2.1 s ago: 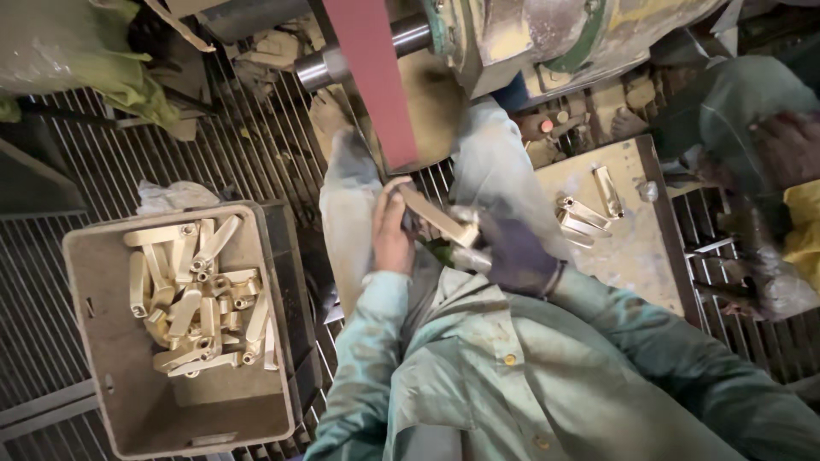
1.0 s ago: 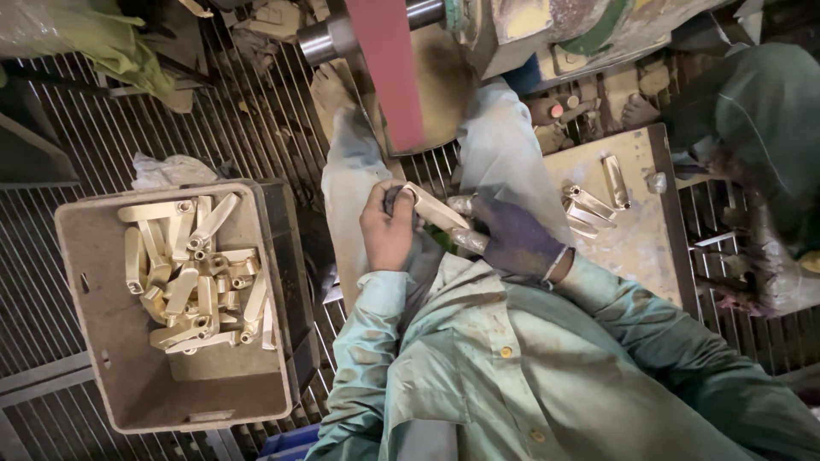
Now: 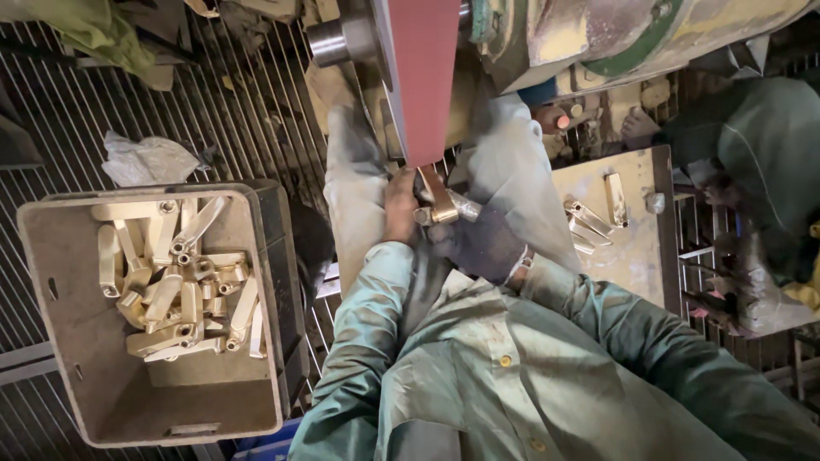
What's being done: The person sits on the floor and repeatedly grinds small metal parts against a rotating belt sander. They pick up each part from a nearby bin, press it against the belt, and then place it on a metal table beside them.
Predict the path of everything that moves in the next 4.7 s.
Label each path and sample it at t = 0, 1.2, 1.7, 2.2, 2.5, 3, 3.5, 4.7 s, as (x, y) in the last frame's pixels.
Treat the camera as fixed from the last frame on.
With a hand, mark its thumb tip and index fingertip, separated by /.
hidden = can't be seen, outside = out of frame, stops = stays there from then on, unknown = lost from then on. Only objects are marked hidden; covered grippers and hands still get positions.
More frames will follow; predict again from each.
brass lever handle: (437, 195) (409, 164) (428, 175) (466, 274) (479, 294) (482, 297) (480, 242) (437, 202)
small dark grey pad: (420, 192) hidden hidden (431, 251) (437, 266) hidden hidden (416, 198)
left hand: (408, 169)/(423, 169) (403, 137)/(404, 132) (405, 146)/(412, 142) (416, 244)/(429, 228) (424, 257)/(437, 239) (438, 241)/(453, 246) (452, 251)/(464, 265) (420, 191)/(424, 179)
right hand: (452, 208)/(430, 199) (400, 170)/(398, 162) (427, 183)/(411, 176) (490, 282)/(462, 273) (516, 297)/(470, 282) (535, 351)/(475, 279) (479, 282)/(462, 248) (436, 242)/(429, 218)

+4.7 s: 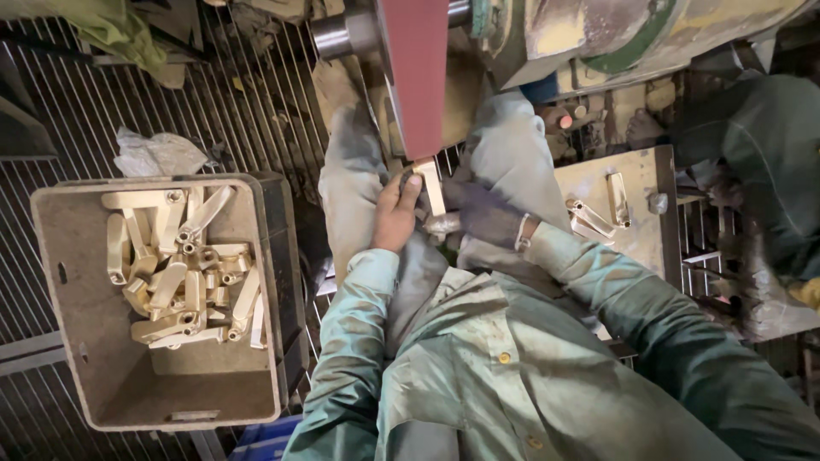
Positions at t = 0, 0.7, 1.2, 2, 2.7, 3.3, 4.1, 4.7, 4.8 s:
brass lever handle: (432, 188) (425, 162) (432, 190) (440, 228) (433, 201) (426, 176) (416, 184) (405, 198) (404, 199)
small dark grey pad: (413, 186) (411, 187) (410, 187) (411, 230) (406, 200) (397, 195) (393, 200) (379, 218) (378, 222)
left hand: (416, 178)/(421, 168) (405, 140)/(404, 138) (416, 177)/(421, 170) (444, 226)/(429, 204) (429, 205)/(423, 180) (428, 197)/(408, 159) (422, 202)/(406, 167) (410, 215)/(393, 181) (408, 221)/(393, 181)
right hand: (429, 226)/(423, 204) (427, 181)/(414, 172) (432, 228)/(432, 215) (447, 261)/(453, 225) (436, 243)/(441, 208) (422, 199)/(414, 177) (423, 213)/(418, 192) (416, 215)/(412, 196) (416, 216)/(413, 196)

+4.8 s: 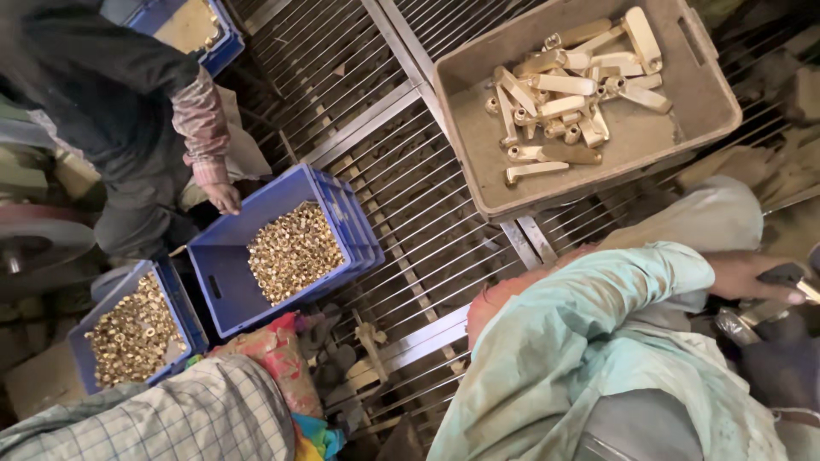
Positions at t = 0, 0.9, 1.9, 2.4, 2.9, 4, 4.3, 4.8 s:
brass lever handle: (797, 295) (793, 299) (761, 303) (756, 293) (757, 294) (808, 322) (765, 303) (752, 311)
small dark grey pad: (782, 274) (782, 277) (749, 271) (743, 264) (747, 264) (805, 299) (760, 287) (745, 291)
left hand: outside outside (754, 295)/(760, 281) (746, 287)/(757, 270) (756, 293)/(763, 279) outside outside (803, 333)/(807, 315)
right hand: (744, 309)/(756, 299) (741, 315)/(750, 308) (733, 339)/(752, 326) (728, 333)/(736, 324) (717, 323)/(736, 319) (735, 336)/(749, 333) (694, 320)/(715, 331) (686, 326)/(702, 327)

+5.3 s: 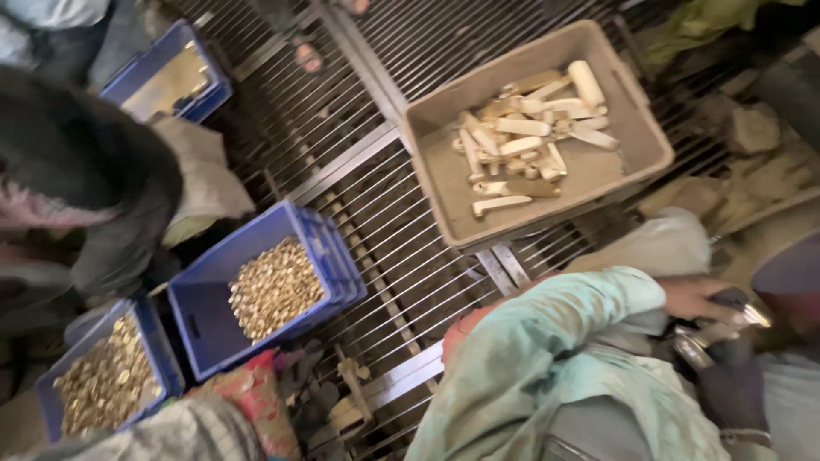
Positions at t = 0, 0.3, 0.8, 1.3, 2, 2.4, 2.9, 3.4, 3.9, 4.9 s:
brass lever handle: (737, 323) (750, 328) (747, 342) (762, 333) (748, 315) (752, 339) (763, 327) (747, 321) (756, 350) (804, 380)
small dark grey pad: (728, 300) (731, 305) (735, 313) (730, 304) (727, 307) (725, 309) (724, 295) (729, 305) (735, 317) (743, 338)
left hand: (775, 333)/(782, 318) (750, 336)/(756, 318) (741, 329)/(749, 323) (741, 315)/(737, 316) (753, 295)/(752, 296) (735, 322)/(733, 319) (741, 310)/(738, 315) (749, 296)/(742, 299) (743, 331)/(746, 326) (765, 334)/(770, 346)
right hand: (681, 343)/(689, 333) (709, 345)/(712, 340) (726, 355)/(750, 355) (763, 351)/(765, 339) (798, 319)/(771, 312) (747, 352)/(757, 348) (776, 335)/(772, 321) (785, 319)/(766, 315) (738, 365)/(762, 367) (818, 398)/outside

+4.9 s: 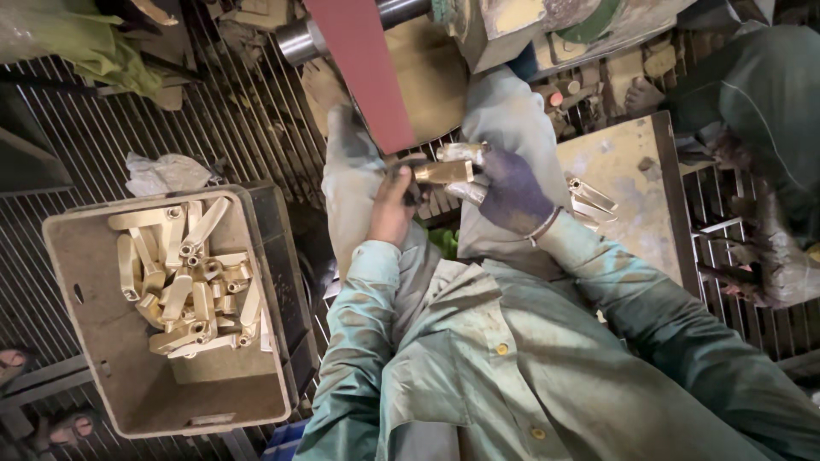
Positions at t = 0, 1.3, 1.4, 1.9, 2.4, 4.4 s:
brass lever handle: (442, 172) (412, 116) (413, 117) (414, 144) (464, 180) (652, 202)
small dark grey pad: (407, 184) (409, 164) (409, 162) (412, 164) (411, 199) (412, 209)
left hand: (404, 170)/(419, 161) (394, 145)/(407, 144) (396, 145)/(407, 143) (398, 149)/(410, 145) (411, 198)/(416, 180) (429, 218)/(426, 193)
right hand: (448, 191)/(448, 154) (407, 98)/(406, 81) (402, 93)/(405, 83) (426, 143)/(416, 120) (484, 196)/(480, 164) outside

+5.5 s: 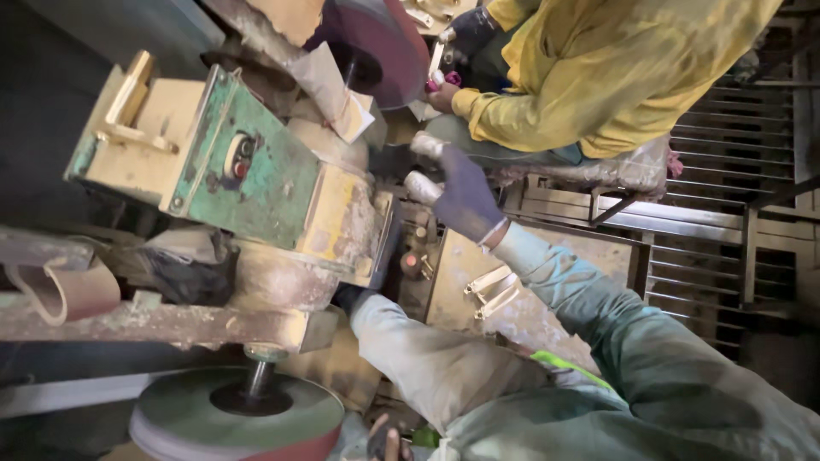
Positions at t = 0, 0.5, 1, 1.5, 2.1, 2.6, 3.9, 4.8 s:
brass lever handle: hidden hidden hidden hidden hidden outside outside (363, 446)
small dark grey pad: (383, 443) outside outside outside outside outside outside (365, 451)
left hand: (389, 416)/(377, 397) (381, 450)/(372, 433) outside outside outside outside outside (350, 451)/(354, 433)
right hand: (410, 186)/(411, 154) (381, 448)/(383, 445) (397, 460)/outside outside outside outside (362, 460)/(353, 450) outside/(357, 449)

